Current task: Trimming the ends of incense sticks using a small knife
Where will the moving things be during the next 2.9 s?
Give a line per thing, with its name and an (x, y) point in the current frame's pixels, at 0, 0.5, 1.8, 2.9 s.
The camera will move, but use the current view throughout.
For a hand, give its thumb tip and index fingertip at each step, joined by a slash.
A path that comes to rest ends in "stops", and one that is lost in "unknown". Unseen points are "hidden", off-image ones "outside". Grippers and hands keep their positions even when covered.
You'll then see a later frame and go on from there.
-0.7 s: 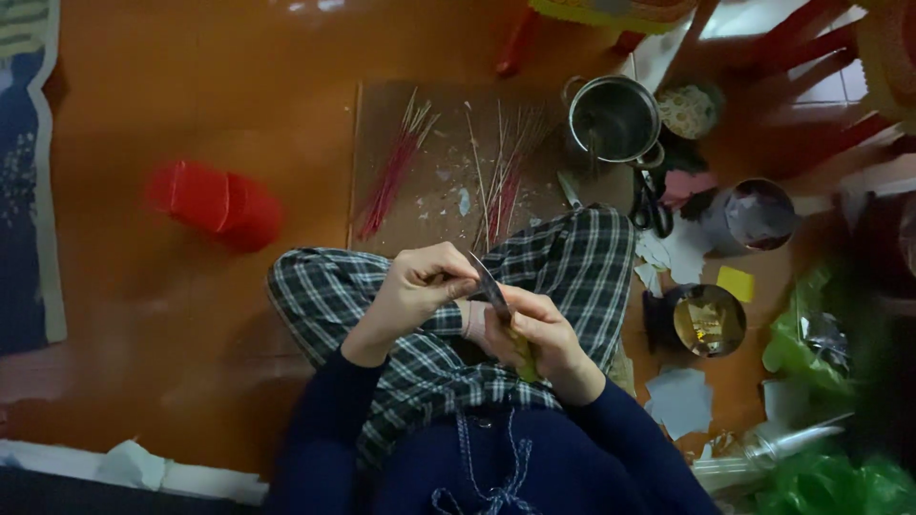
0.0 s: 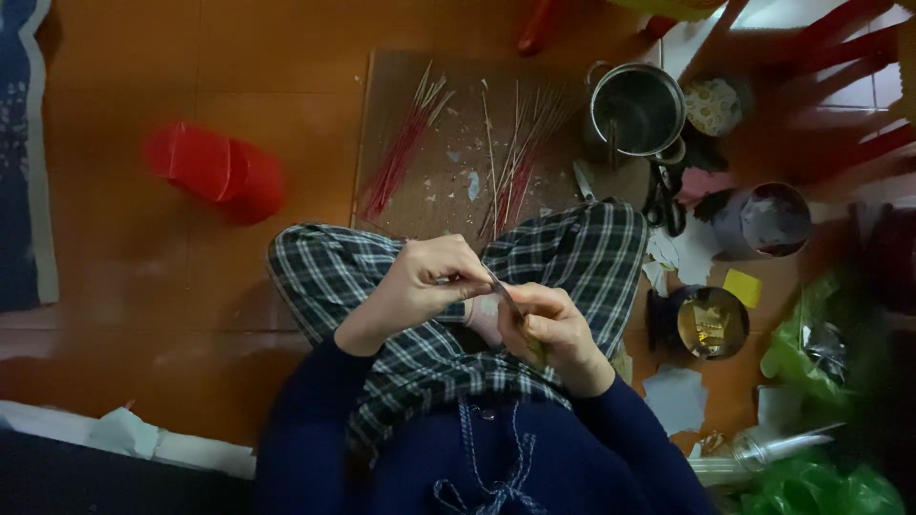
small knife with yellow-green handle: (515, 312) (519, 310) (540, 260) (513, 255)
single incense stick: (495, 286) (498, 289) (490, 256) (325, 191)
left hand: (495, 284)/(492, 290) (501, 288)/(496, 295) (479, 257)/(489, 253) (310, 188)/(325, 171)
right hand: (524, 322)/(502, 289) (530, 320)/(508, 298) (516, 268)/(505, 253) (493, 241)/(486, 239)

